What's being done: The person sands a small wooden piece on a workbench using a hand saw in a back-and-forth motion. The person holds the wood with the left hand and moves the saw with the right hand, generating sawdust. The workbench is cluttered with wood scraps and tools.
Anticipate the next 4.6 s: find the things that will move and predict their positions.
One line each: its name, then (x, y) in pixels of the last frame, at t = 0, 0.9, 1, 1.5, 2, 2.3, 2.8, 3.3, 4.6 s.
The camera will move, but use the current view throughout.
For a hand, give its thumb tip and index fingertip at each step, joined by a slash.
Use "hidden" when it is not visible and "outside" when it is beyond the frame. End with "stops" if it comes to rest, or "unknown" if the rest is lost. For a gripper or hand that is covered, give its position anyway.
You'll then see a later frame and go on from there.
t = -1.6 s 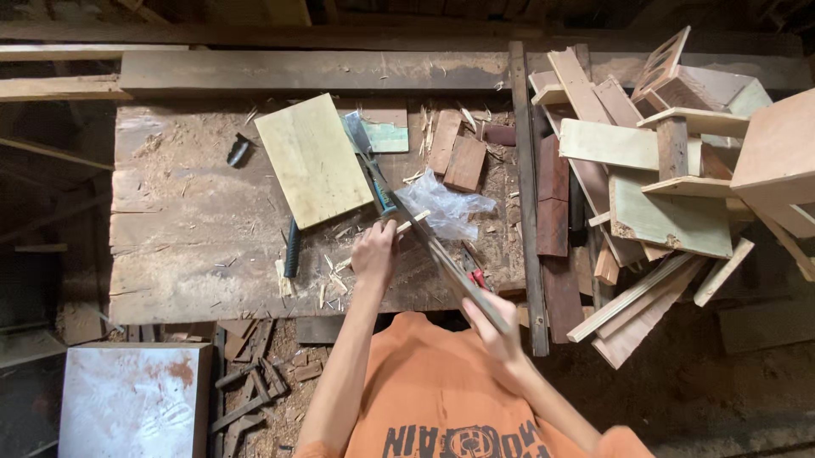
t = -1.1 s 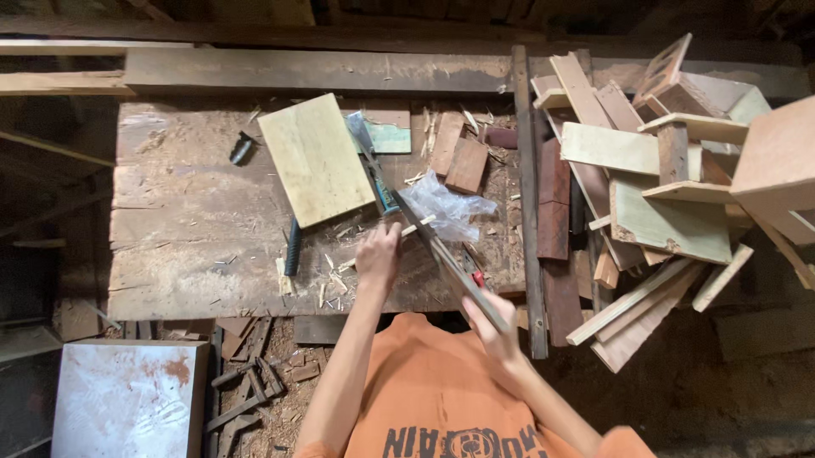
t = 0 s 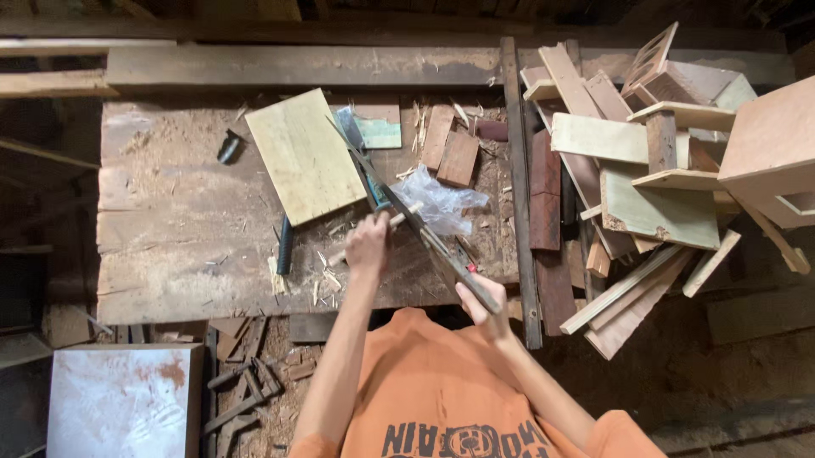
hand saw with wooden handle: (418, 224) (422, 230) (418, 224) (419, 227) (420, 228) (445, 263) (444, 260) (446, 266) (435, 254)
right hand: (461, 291)/(465, 303) (463, 295)/(467, 309) (453, 287)/(459, 302) (457, 294)/(462, 307) (461, 296)/(466, 306) (484, 324)/(484, 330) (485, 320)/(482, 322) (485, 323)/(485, 332) (469, 311)/(468, 311)

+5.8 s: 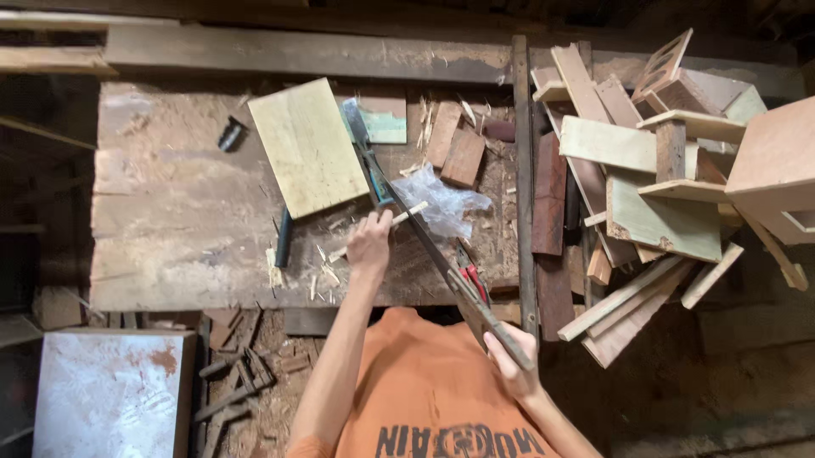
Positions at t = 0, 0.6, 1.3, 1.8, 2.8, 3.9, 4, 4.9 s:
hand saw with wooden handle: (448, 272) (437, 255) (428, 237) (428, 245) (432, 243) (439, 258) (449, 274) (438, 251)
right hand: (486, 332)/(488, 346) (479, 316)/(479, 326) (462, 301)/(464, 314) (464, 310)/(459, 311) (465, 306)/(464, 317) (469, 321)/(472, 331) (481, 338)/(478, 347) (471, 315)/(472, 326)

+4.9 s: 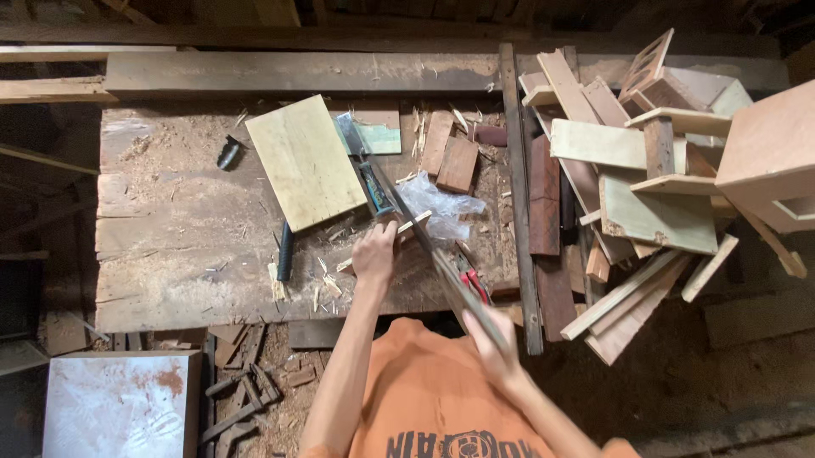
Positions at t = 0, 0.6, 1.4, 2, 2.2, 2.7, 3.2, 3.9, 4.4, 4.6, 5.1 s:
hand saw with wooden handle: (436, 254) (453, 282) (428, 241) (433, 257) (453, 283) (453, 280) (448, 279) (425, 245) (436, 257) (438, 269) (443, 275)
right hand: (470, 318)/(471, 328) (490, 346)/(483, 346) (465, 304)/(470, 319) (467, 318)/(466, 323) (494, 347)/(494, 359) (493, 341)/(496, 354) (493, 341)/(491, 352) (463, 308)/(469, 321) (479, 315)/(478, 324) (476, 331)/(481, 344) (477, 335)/(478, 344)

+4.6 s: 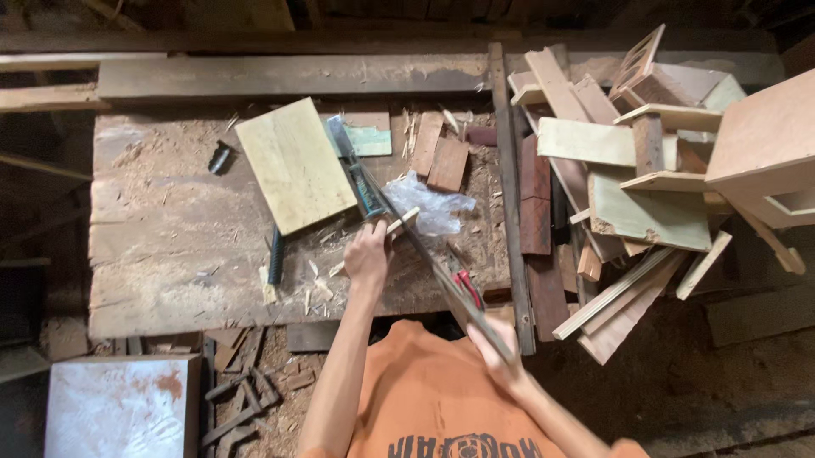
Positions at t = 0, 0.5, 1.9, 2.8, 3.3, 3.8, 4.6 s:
hand saw with wooden handle: (434, 266) (439, 272) (429, 259) (422, 245) (426, 247) (428, 247) (437, 254)
right hand: (472, 328)/(477, 341) (473, 332)/(474, 340) (461, 319)/(462, 329) (456, 308)/(460, 321) (459, 310)/(463, 323) (463, 313)/(467, 324) (478, 316)/(475, 317)

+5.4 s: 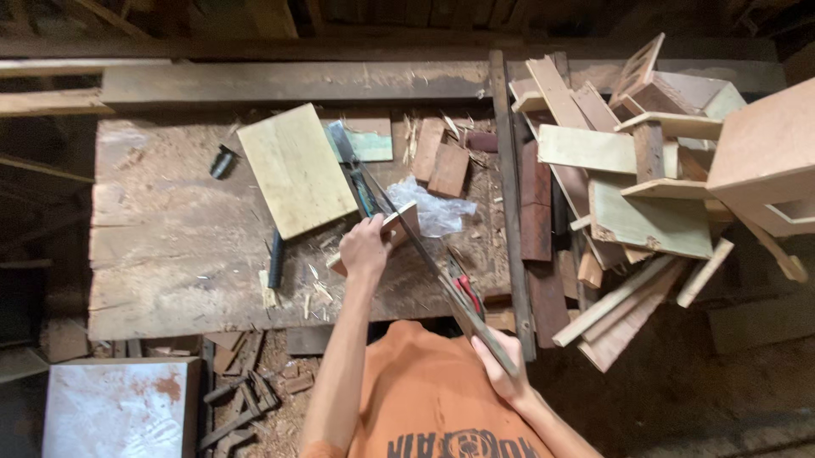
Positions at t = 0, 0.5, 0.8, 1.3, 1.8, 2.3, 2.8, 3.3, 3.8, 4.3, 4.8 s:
hand saw with wooden handle: (442, 277) (455, 291) (433, 257) (431, 249) (433, 255) (432, 252) (434, 257) (433, 246) stops
small thin plywood piece: (374, 239) (380, 243) (384, 250) (388, 248) (384, 245) (384, 242) (380, 242) (387, 245) (392, 253) (384, 244) (392, 247)
left hand: (389, 239)/(380, 226) (393, 241)/(384, 232) (395, 234)/(393, 233) (395, 237)/(394, 238) (400, 234)/(391, 235) (392, 240)/(391, 227) (399, 232)/(388, 238) (399, 237)/(397, 233) (404, 241)/(400, 242) (400, 236)/(395, 232) (407, 238)/(400, 241)
right hand: (478, 338)/(479, 345) (490, 352)/(492, 362) (475, 321)/(480, 337) (466, 314)/(473, 329) (469, 320)/(471, 331) (472, 318)/(476, 331) (471, 325)/(472, 336) (464, 310)/(468, 323) (461, 306)/(462, 320) (473, 325)/(477, 339) (470, 318)/(470, 328)

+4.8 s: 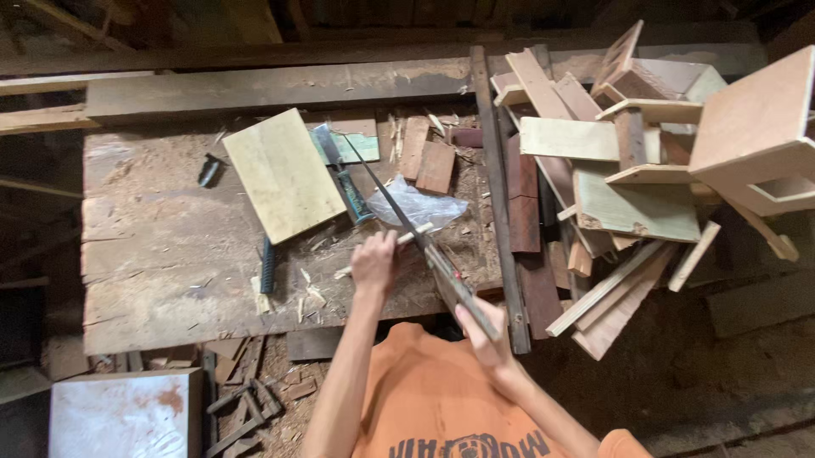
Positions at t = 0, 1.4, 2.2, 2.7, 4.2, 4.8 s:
hand saw with wooden handle: (425, 248) (424, 254) (433, 259) (438, 268) (431, 255) (432, 248)
small thin plywood piece: (383, 249) (378, 250) (382, 252) (381, 253) (395, 267) (391, 259)
right hand: (462, 315)/(463, 325) (469, 319)/(474, 333) (474, 320)/(475, 332) (482, 331)/(484, 343) (470, 314)/(471, 327) (474, 319)/(476, 331)

